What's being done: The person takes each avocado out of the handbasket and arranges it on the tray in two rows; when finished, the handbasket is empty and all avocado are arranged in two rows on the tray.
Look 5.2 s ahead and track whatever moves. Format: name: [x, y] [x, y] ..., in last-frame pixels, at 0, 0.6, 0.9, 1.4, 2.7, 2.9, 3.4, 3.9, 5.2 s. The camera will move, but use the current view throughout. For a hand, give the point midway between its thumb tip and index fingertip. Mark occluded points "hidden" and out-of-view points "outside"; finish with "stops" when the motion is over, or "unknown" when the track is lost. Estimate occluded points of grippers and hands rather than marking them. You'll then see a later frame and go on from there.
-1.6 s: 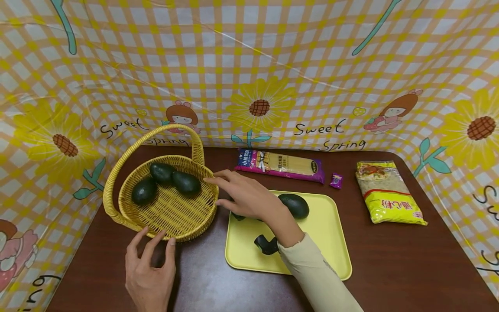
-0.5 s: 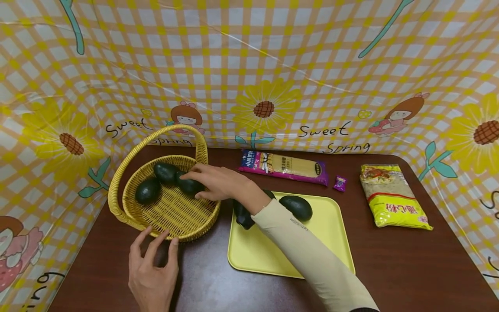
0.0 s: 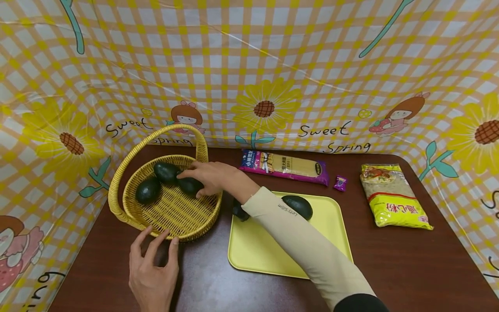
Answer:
dark green avocado: [190, 185] [189, 186] [191, 189] [192, 191] [196, 195] [198, 198] [205, 201] [213, 206] [239, 229]
right hand: [201, 187] [199, 190] [202, 191] [203, 194] [207, 196] [209, 198] [216, 202] [224, 206] [250, 229]

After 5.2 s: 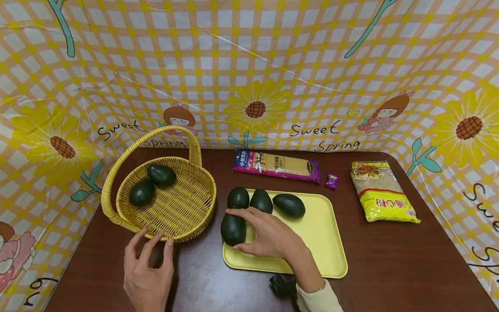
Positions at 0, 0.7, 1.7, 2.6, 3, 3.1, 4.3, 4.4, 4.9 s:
right hand: [244, 228] [246, 236] [236, 222] [201, 196] [189, 192] [186, 192] [177, 184] stops

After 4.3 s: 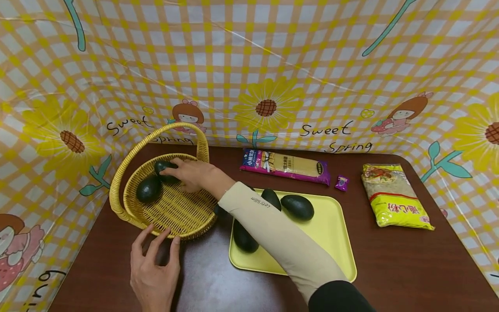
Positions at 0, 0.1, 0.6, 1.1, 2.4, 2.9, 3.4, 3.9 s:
dark green avocado: [168, 172] [168, 171] [166, 172] [168, 174] [176, 179] [182, 182] [189, 190] [202, 196]
right hand: [184, 181] [184, 181] [181, 179] [182, 180] [188, 181] [192, 184] [199, 193] [211, 200]

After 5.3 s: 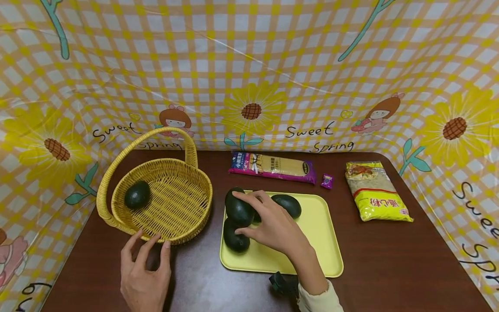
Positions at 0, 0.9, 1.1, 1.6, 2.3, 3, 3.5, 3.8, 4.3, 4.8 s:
dark green avocado: [239, 209] [257, 224] [259, 229] [262, 238] [261, 240] [260, 235] stops
right hand: [247, 213] [265, 225] [267, 230] [270, 239] [268, 244] [271, 239] [267, 235] [259, 230] [239, 226] [218, 214]

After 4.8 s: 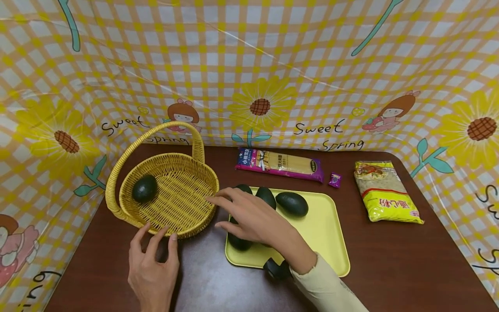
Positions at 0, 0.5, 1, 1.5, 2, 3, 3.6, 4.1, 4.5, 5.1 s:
dark green avocado: [144, 188] [144, 188] [144, 188] [144, 188] [144, 188] [143, 191] [142, 191] [141, 198] [147, 198] [160, 194]
right hand: [225, 211] [205, 203] [190, 192] [177, 185] [168, 186] [156, 189] [155, 188] [153, 201] [158, 200] [169, 196]

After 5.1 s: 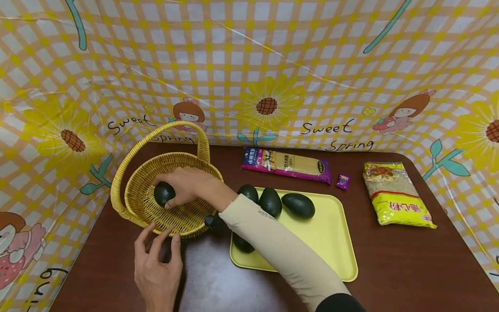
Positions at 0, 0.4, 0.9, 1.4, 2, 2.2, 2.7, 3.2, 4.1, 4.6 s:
dark green avocado: [165, 194] [172, 195] [176, 198] [185, 201] [213, 200] [224, 201] [248, 205] [272, 214] [299, 227] [302, 235]
right hand: [174, 196] [181, 196] [185, 200] [195, 203] [221, 203] [232, 205] [257, 209] [281, 218] [307, 229] [310, 239]

